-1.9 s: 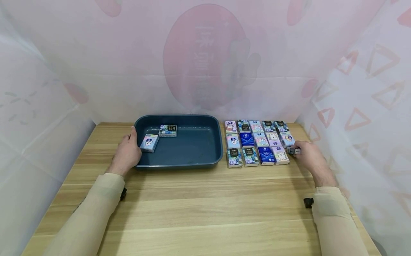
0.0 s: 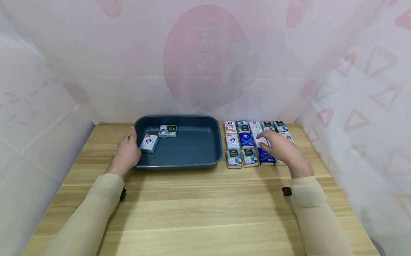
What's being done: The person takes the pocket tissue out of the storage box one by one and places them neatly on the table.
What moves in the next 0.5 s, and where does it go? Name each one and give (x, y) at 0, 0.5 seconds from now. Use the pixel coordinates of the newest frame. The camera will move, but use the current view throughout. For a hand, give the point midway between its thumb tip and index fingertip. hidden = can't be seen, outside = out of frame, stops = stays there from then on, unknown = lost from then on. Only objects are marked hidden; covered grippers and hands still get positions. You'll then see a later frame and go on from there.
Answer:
right hand: (252, 142) (222, 135)

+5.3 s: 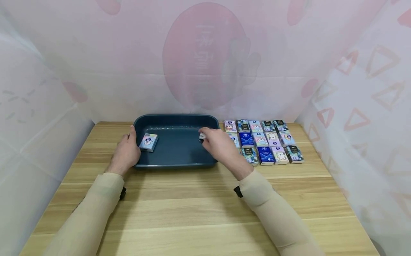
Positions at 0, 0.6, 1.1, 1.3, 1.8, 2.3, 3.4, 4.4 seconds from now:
dark floral tissue pack: (204, 137) (222, 141) (232, 155) (234, 162) (236, 171) (235, 178) stops
right hand: (196, 135) (215, 139) (226, 154) (227, 162) (230, 171) (228, 181) (190, 156) (148, 146)

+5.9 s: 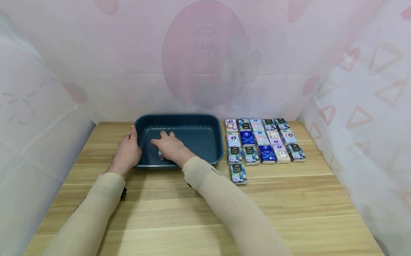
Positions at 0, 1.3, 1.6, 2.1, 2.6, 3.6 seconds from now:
light blue tissue pack: (162, 151) (186, 144) (196, 143) (216, 144) (237, 152) hidden
right hand: (150, 143) (179, 144) (189, 143) (212, 143) (233, 151) unknown

